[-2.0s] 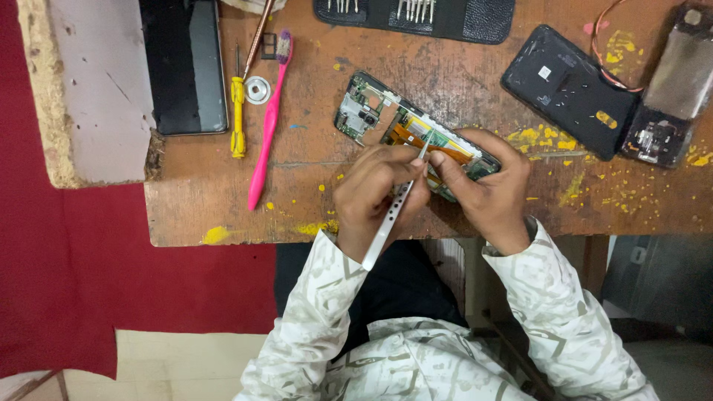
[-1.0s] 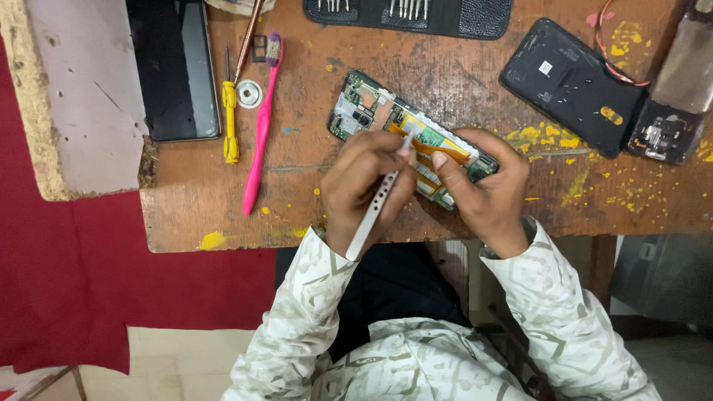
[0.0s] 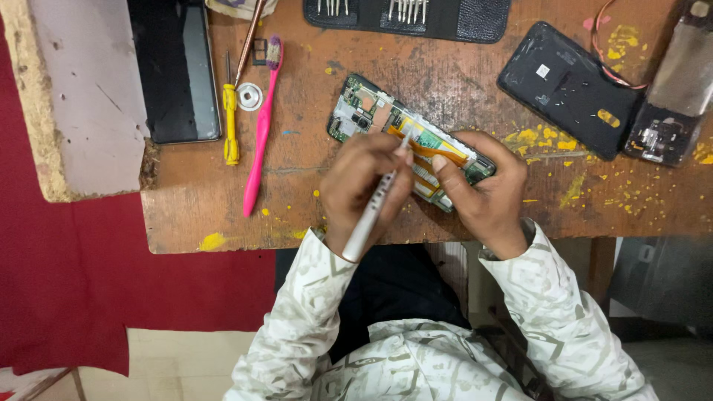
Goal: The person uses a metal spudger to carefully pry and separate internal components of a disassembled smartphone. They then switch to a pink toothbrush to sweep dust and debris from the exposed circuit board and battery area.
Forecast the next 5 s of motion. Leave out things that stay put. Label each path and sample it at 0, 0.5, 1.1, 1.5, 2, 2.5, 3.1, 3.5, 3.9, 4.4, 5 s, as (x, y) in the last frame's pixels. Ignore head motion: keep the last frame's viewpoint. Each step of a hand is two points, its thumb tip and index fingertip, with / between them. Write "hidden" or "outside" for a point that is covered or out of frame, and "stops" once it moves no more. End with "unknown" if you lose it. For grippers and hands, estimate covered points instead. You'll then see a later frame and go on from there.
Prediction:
perforated metal tweezers: (377, 199) (375, 201) (372, 204) (365, 201) (367, 209) (379, 214) (379, 215) (372, 209) (371, 205) (349, 192) (343, 186)
left hand: (410, 159)/(394, 165) (404, 160)/(389, 161) (403, 173)/(393, 167) (392, 170)/(386, 165) (397, 175)/(390, 171) (407, 175)/(396, 175) (413, 178)/(402, 170) (399, 178)/(396, 163) (399, 171)/(386, 150) (384, 165)/(384, 148) (377, 162)/(374, 147)

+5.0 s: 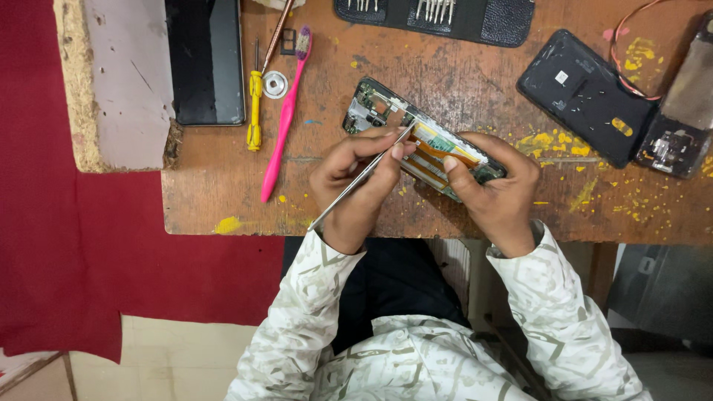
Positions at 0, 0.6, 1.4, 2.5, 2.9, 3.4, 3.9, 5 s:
perforated metal tweezers: (361, 177) (363, 176) (359, 174) (369, 181) (375, 183) (370, 182) (370, 182) (363, 179)
left hand: (396, 155)/(394, 141) (398, 151)/(399, 140) (400, 148)/(403, 144) (409, 156)/(405, 145) (412, 160)/(404, 148) (411, 161)/(405, 148) (409, 158)/(407, 151) (403, 146)/(401, 147)

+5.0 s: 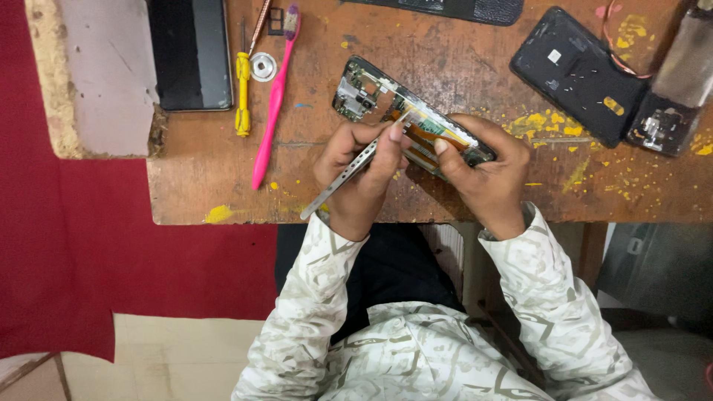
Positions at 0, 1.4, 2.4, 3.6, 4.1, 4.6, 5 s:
perforated metal tweezers: (354, 166) (381, 174) (377, 176) (387, 181) (389, 181) (386, 175) (391, 174)
left hand: (395, 131)/(393, 132) (418, 149)/(413, 135) (418, 147)/(415, 135) (426, 149)/(424, 136) (431, 152)/(427, 142) (427, 144)/(425, 133) (430, 146)/(428, 134)

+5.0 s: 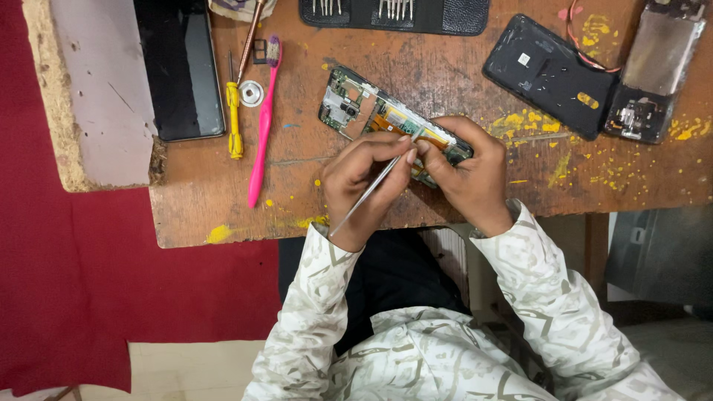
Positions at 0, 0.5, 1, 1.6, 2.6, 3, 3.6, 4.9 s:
perforated metal tweezers: (374, 185) (378, 185) (375, 186) (367, 185) (360, 180) stops
left hand: (409, 156)/(406, 144) (414, 156)/(410, 144) (412, 159)/(410, 147) (404, 155)/(401, 145) (397, 152)/(394, 143) (393, 155)/(392, 141) (386, 149)/(383, 135) (390, 154)/(387, 143)

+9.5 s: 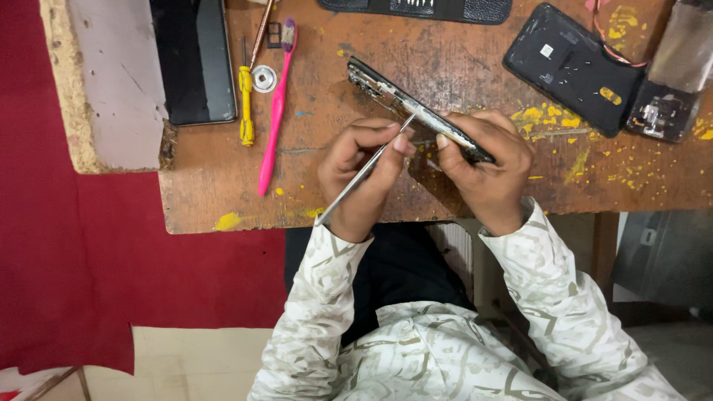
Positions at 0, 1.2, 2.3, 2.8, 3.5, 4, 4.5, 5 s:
opened smartphone with exposed circuit board: (419, 114) (414, 118) (423, 93) (423, 90) (418, 91) stops
perforated metal tweezers: (364, 169) (353, 175) (398, 162) (401, 162) (398, 160) (398, 154) (403, 154) (396, 149)
left hand: (400, 145)/(394, 135) (389, 140)/(384, 140) (438, 142)/(432, 131) (443, 146)/(440, 136) (439, 142)/(436, 132) (438, 133)/(433, 123) (445, 137)/(439, 123) (439, 124)/(431, 115)
right hand: (444, 134)/(449, 117) (440, 140)/(438, 116) (449, 123)/(457, 102) (448, 124)/(458, 98) (450, 125)/(459, 93) stops

